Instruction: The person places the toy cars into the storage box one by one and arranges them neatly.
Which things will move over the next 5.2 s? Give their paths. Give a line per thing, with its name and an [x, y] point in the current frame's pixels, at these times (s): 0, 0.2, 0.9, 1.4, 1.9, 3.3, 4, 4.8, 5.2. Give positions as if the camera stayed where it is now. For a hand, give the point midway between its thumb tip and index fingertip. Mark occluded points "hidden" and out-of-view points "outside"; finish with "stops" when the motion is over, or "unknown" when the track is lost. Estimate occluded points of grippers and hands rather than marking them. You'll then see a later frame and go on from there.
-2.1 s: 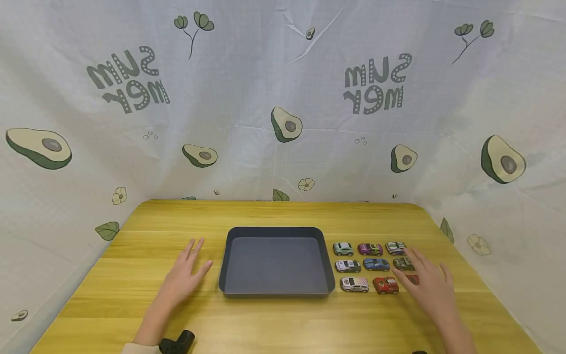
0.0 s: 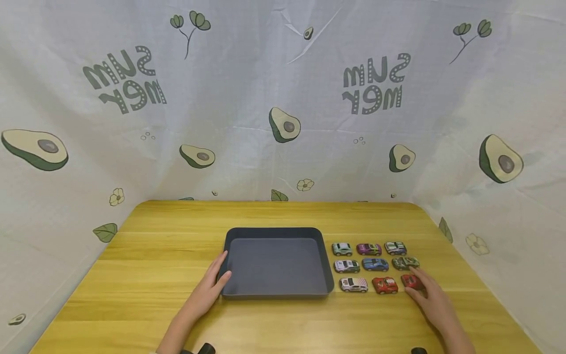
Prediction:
red toy sports car: [413, 282] [413, 282] [414, 283] [416, 284] [414, 281] [405, 273] [392, 267] [368, 261] [353, 257]
right hand: [420, 278] [422, 279] [426, 281] [424, 284] [425, 281] [416, 272] [402, 266] [377, 261] [362, 259]

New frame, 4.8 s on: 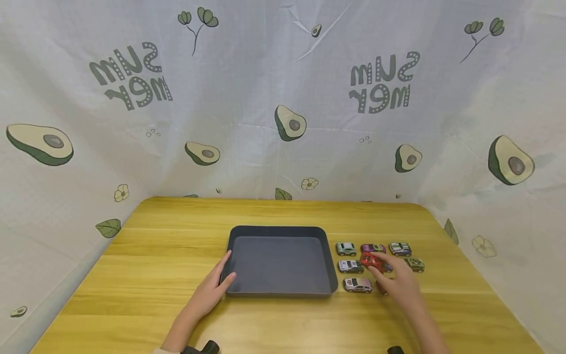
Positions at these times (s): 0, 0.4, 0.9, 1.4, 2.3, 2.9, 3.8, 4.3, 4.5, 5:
red toy sports car: [372, 262] [358, 258] [338, 255] [320, 257] [305, 256] [298, 259] [277, 270] [263, 278] stops
right hand: [382, 262] [367, 259] [346, 257] [328, 260] [314, 259] [305, 262] [282, 273] [267, 280] stops

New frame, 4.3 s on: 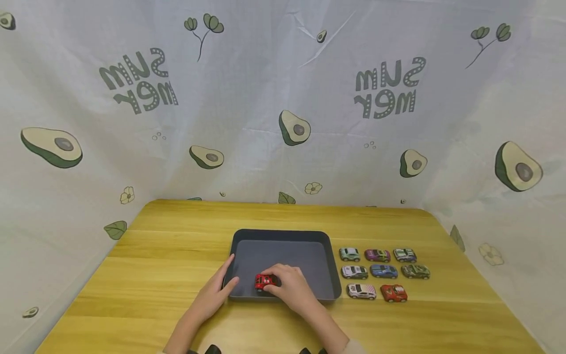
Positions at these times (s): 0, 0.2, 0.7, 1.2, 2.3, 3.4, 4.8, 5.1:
right hand: [270, 284] [269, 286] [269, 287] [269, 286] [277, 277] [344, 249] [429, 266] [430, 272]

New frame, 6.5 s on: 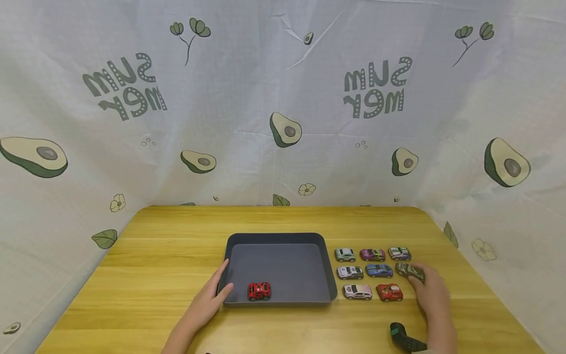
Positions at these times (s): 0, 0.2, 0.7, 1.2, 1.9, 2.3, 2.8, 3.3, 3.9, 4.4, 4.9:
green camouflage toy car: [409, 271] [408, 268] [402, 260] [387, 257] [371, 255] [362, 253] [346, 254] [332, 253] [309, 259] [295, 267] [285, 267]
right hand: [423, 272] [421, 268] [415, 260] [400, 256] [383, 257] [374, 254] [358, 254] [342, 254] [319, 260] [304, 268] [295, 269]

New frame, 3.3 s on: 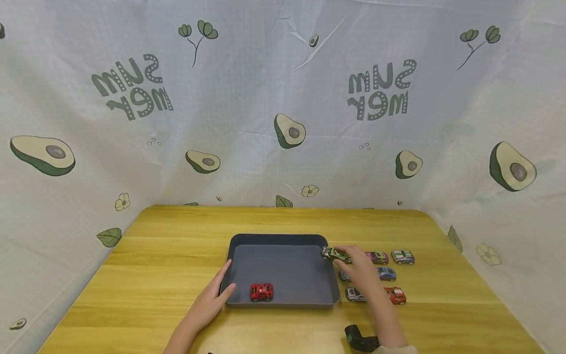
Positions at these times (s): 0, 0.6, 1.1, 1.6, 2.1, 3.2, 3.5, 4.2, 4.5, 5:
green camouflage toy car: [335, 255] [312, 260] [298, 268] [288, 268] [281, 270] [268, 271] [261, 273] stops
right hand: [346, 256] [322, 262] [307, 269] [298, 270] [291, 272] [277, 274] [272, 276] [269, 275] [268, 272] [271, 270]

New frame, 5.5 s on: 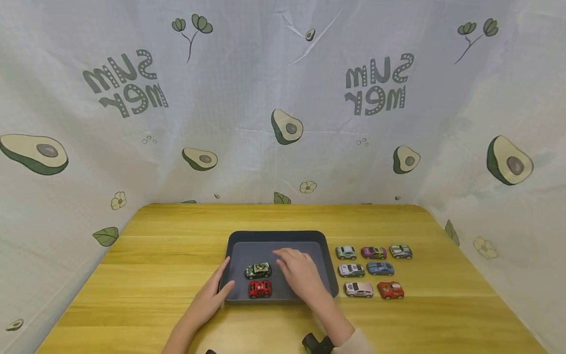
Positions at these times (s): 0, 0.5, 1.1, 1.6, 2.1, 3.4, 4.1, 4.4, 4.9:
right hand: [284, 260] [298, 259] [320, 258] [337, 255] [355, 254] [391, 257] [405, 257] [411, 255] [416, 254]

